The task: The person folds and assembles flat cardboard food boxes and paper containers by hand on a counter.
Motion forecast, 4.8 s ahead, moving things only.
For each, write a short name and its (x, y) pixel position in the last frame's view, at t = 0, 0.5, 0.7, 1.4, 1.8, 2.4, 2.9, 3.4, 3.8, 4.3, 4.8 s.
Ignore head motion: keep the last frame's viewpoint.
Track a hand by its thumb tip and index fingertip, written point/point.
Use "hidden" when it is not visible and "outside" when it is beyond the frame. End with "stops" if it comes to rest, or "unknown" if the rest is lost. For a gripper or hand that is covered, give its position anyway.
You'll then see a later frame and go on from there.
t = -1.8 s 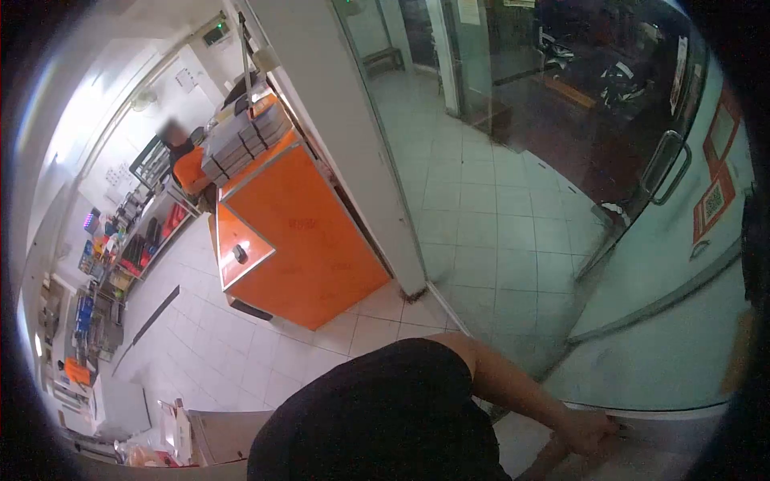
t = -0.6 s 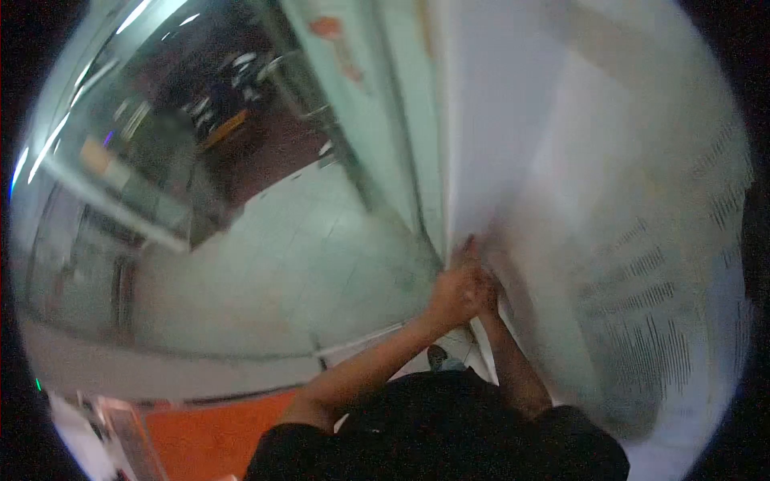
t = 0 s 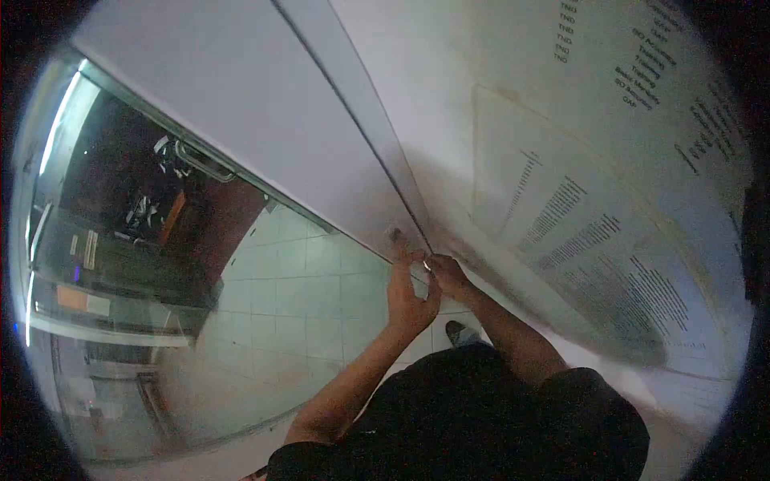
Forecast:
white-framed glass door: (217, 253) (220, 265) (218, 261) (228, 263) (233, 271) (225, 262) (231, 266) (210, 297) (167, 373) (153, 431) (172, 468)
left hand: (433, 283)/(417, 247) (419, 274)/(411, 271) (413, 274)/(406, 274) (416, 272)/(408, 270) (418, 276)/(408, 272) (442, 256)/(417, 230) (417, 253)/(410, 232) (406, 289)/(388, 256) (329, 331)/(275, 346) (242, 384)/(208, 417) (211, 426)/(190, 444)
right hand: (424, 264)/(425, 269) (434, 261)/(430, 271) (426, 273)/(426, 275) (436, 257)/(429, 268) (430, 273)/(433, 274) (428, 265)/(428, 259) (430, 265)/(432, 262) (422, 283)/(425, 281) (382, 332)/(386, 332) (325, 394)/(329, 391) (301, 420)/(302, 415)

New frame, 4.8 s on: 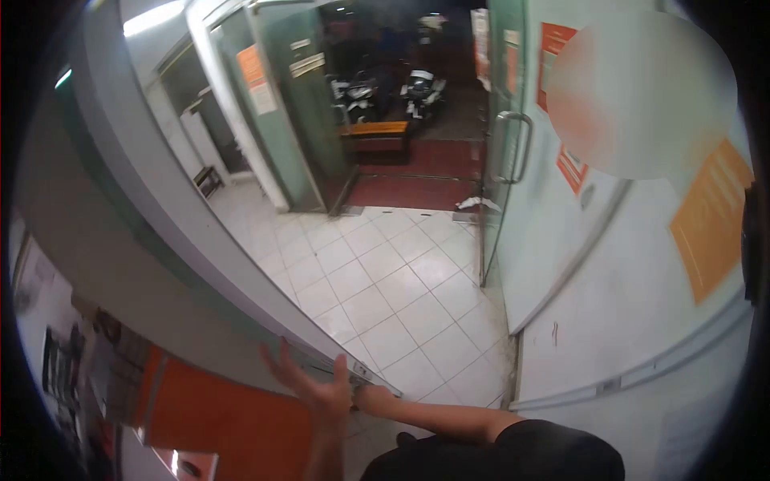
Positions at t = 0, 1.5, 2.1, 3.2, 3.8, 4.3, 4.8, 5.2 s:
white-framed glass door: (168, 277) (255, 374) hidden hidden hidden hidden hidden hidden
right hand: (356, 403)/(359, 399) (313, 442)/(316, 433) outside unknown

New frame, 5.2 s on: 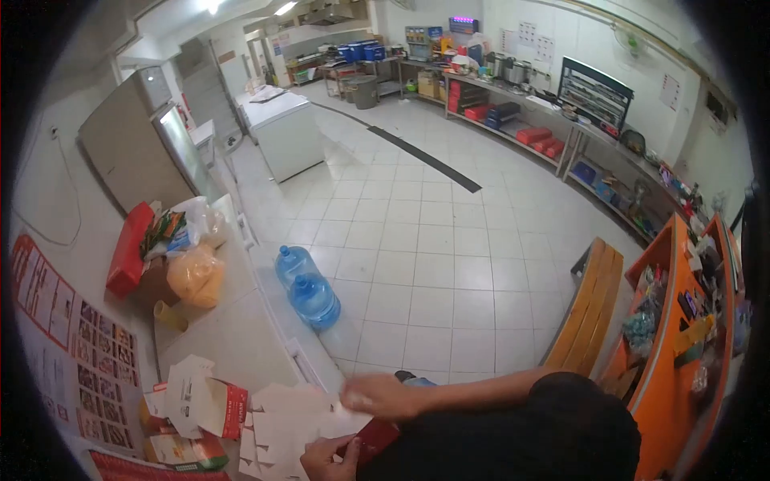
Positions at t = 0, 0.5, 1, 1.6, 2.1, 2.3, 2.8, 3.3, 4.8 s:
red and white cardboard food box: (363, 437) (314, 390) (292, 438) (282, 420) (301, 448) (281, 431) (201, 396) (200, 370) (213, 346)
left hand: (358, 440)/(352, 439) (362, 444)/(358, 432) (286, 428)/(294, 417) (282, 432)/(275, 421) (302, 451)/(303, 440) (302, 444)/(271, 432) (272, 408)/(240, 407) (259, 396)/(271, 401) (278, 385)/(247, 382)
right hand: (352, 412)/(344, 392) (329, 337)/(325, 313) (314, 436)/(282, 416) (327, 442)/(297, 424) (324, 450)/(311, 436) (306, 425)/(296, 415) (276, 399)/(268, 402) (286, 388)/(259, 388) (247, 337)/(243, 334)

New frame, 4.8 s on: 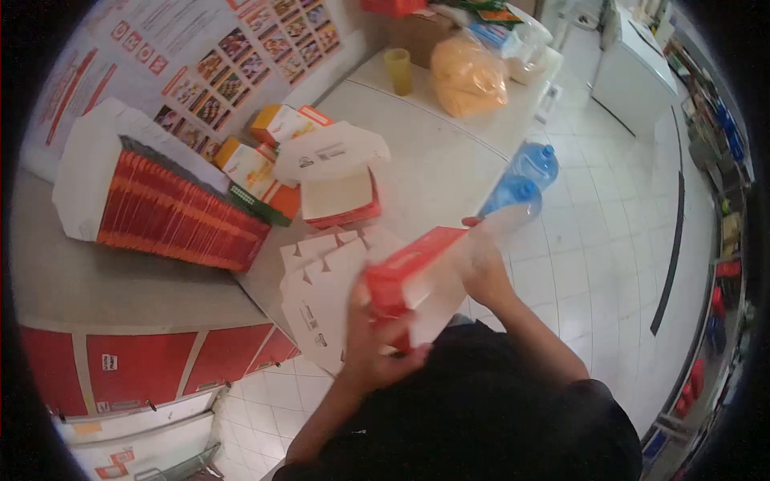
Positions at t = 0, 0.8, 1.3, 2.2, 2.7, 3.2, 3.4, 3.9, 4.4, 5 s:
red and white cardboard food box: (427, 277) (338, 164) stops
red and white cardboard food box: (331, 307) (331, 307) (331, 307) (351, 307) (295, 328) (346, 384) (359, 395) (320, 360) (317, 356) (307, 352)
left hand: (418, 340)/(398, 302) (319, 207)/(312, 184) (319, 213)/(318, 193) (339, 300)/(343, 303) (291, 327)/(297, 313) (343, 395)/(347, 371) (350, 408)/(334, 369) (353, 431)/(354, 420) (300, 347)/(314, 335) (299, 354)/(316, 342)
right hand: (461, 246)/(459, 226) (381, 151)/(383, 146) (377, 154)/(380, 150) (412, 326)/(407, 315) (326, 375)/(327, 370) (354, 397)/(349, 359) (370, 403)/(376, 390) (400, 309)/(428, 273) (331, 391)/(308, 355) (321, 380)/(299, 350)

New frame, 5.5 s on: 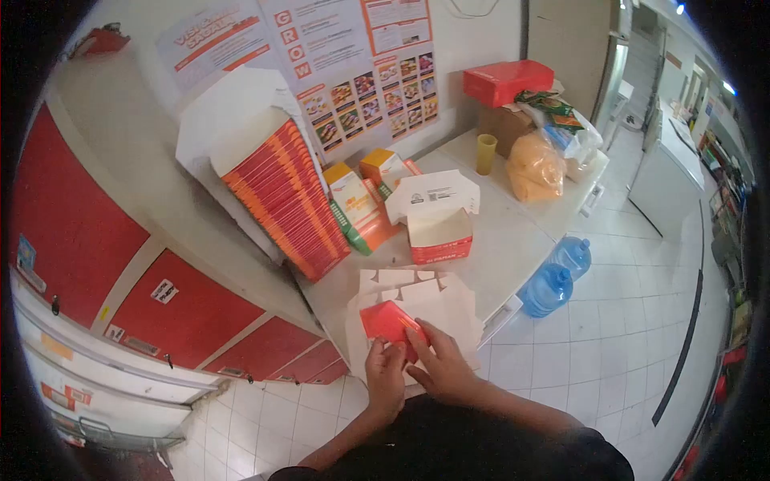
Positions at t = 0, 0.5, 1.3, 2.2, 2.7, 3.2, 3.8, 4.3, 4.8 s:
red and white cardboard food box: (437, 219) (437, 219) (437, 219) (437, 219) (426, 234) (443, 249) hidden hidden hidden
red and white cardboard food box: (397, 331) (408, 365) (468, 307) (466, 265) (449, 181) (437, 213) (440, 214) (447, 231) (447, 231)
red and white cardboard food box: hidden hidden hidden hidden (424, 329) (424, 329) (416, 324) (424, 340) (474, 396)
left hand: (397, 343)/(405, 338) (390, 374)/(385, 349) (472, 309)/(456, 282) (447, 305)/(443, 283) (411, 228)/(405, 216) (414, 240)/(412, 218) (440, 353)/(440, 314) (425, 340)/(421, 337) (480, 430)/(497, 413)
right hand: (409, 364)/(404, 335) (421, 367)/(421, 350) (485, 312)/(473, 305) (499, 287)/(507, 287) (464, 204)/(470, 196) (468, 214)/(468, 209) (466, 214)/(477, 215) (484, 361)/(490, 357) (458, 472)/(467, 479)

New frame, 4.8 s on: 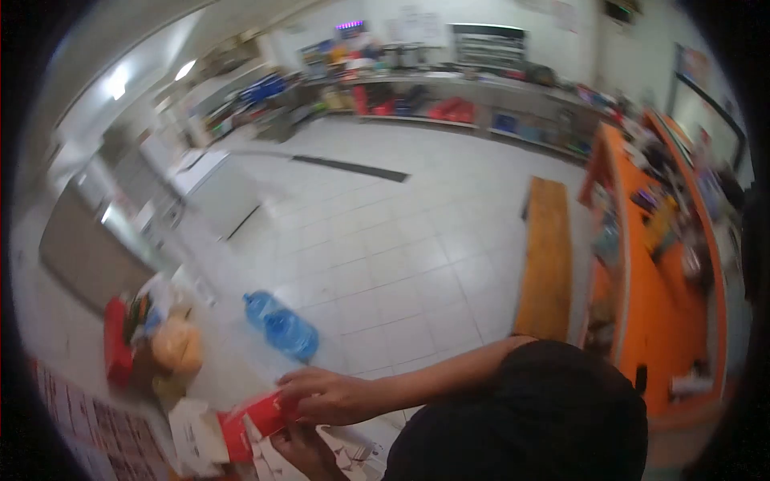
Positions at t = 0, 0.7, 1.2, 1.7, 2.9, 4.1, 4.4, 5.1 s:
red and white cardboard food box: (265, 421) (524, 338) (488, 378) (460, 404) hidden (550, 387) (511, 406) (425, 369)
teal plastic cup: (665, 242) (665, 242) (681, 259) (704, 290) hidden (649, 385) stops
left hand: (282, 413)/(277, 401) (530, 370)/(524, 359) unknown
right hand: (308, 426)/(309, 418) (639, 268)/(649, 262) unknown

